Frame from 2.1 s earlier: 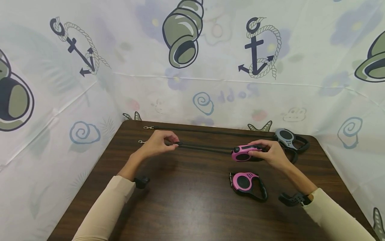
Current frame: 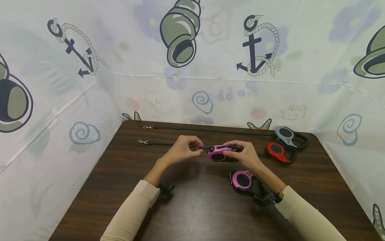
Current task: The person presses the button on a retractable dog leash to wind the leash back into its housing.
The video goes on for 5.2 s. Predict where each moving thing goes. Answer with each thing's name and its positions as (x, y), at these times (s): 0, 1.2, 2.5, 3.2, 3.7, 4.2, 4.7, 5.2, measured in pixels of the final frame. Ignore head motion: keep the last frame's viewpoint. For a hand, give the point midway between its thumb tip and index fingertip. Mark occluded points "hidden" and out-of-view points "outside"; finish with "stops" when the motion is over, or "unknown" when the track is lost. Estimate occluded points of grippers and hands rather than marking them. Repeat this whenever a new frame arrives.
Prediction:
pink retractable dog leash: (221, 153) (212, 161) (207, 171) (207, 175) stops
left hand: (197, 150) (193, 158) (187, 167) (187, 170) (187, 171) (186, 170) (182, 160) (170, 153)
right hand: (219, 149) (209, 154) (204, 164) (205, 167) (205, 169) (207, 167) (213, 162) (224, 159)

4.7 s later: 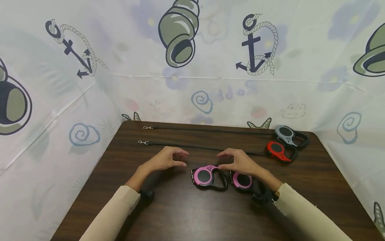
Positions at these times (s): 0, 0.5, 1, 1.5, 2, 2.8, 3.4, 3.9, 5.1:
left hand: (182, 160) (170, 153) (161, 149) (155, 145) (151, 143) (148, 143) (147, 143) (146, 144) (142, 144)
right hand: (213, 162) (224, 159) (241, 157) (260, 156) (273, 155) (277, 156) (275, 156) (274, 155) (277, 151)

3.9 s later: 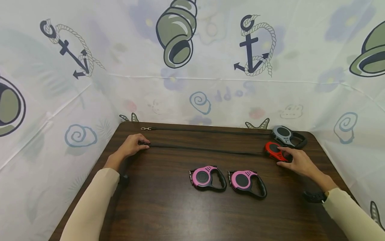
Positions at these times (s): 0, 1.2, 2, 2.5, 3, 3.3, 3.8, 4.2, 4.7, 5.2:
red retractable dog leash: (277, 151) (279, 151) (283, 150) (283, 153) (285, 152) (286, 152) (287, 152) (286, 152) (284, 151) (281, 151)
left hand: (144, 145) (140, 145) (138, 146) (136, 147) (135, 145) (135, 145) (135, 144) (135, 144) (137, 144) (142, 142)
right hand: (272, 155) (275, 152) (279, 148) (283, 146) (286, 144) (287, 144) (287, 143) (284, 147) (282, 147) (279, 146)

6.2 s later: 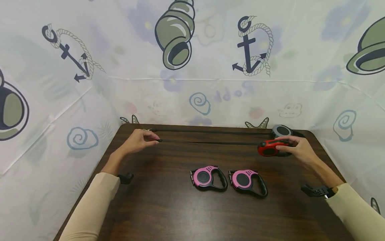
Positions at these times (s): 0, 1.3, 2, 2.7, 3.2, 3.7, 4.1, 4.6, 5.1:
red retractable dog leash: (273, 148) (261, 147) (253, 146) (247, 145) (242, 146) (238, 146) (234, 147) stops
left hand: (154, 142) (168, 142) (178, 143) (188, 143) (195, 144) (202, 145) (206, 146) (211, 147) (214, 146)
right hand: (271, 143) (260, 142) (252, 142) (245, 141) (241, 142) (236, 141) (233, 142) stops

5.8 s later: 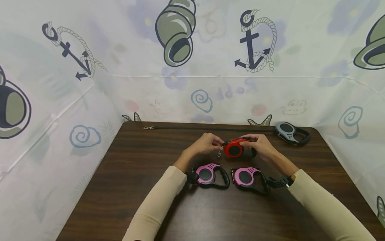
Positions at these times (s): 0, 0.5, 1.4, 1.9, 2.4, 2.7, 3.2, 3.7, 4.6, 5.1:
red retractable dog leash: (237, 149) (239, 151) (239, 155) stops
left hand: (218, 147) (217, 149) (217, 154) (215, 153) (200, 146) (186, 140) (164, 131) (155, 129) (154, 130) (152, 132)
right hand: (235, 140) (236, 142) (237, 148) (240, 147) (248, 145) (256, 144) (270, 141) (280, 140) stops

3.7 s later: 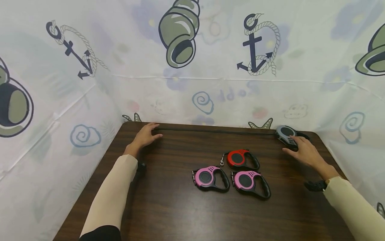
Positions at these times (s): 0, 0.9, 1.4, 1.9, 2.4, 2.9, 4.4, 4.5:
gray retractable dog leash: (290, 135) (290, 135) (290, 138) (291, 140) (292, 140) (292, 140) (296, 144) (297, 145)
left hand: (156, 129) (154, 131) (152, 133) (150, 137) (150, 139) (149, 138) (141, 138) (140, 138)
right hand: (281, 143) (283, 143) (284, 144) (286, 144) (288, 144) (288, 143) (296, 139) (297, 140)

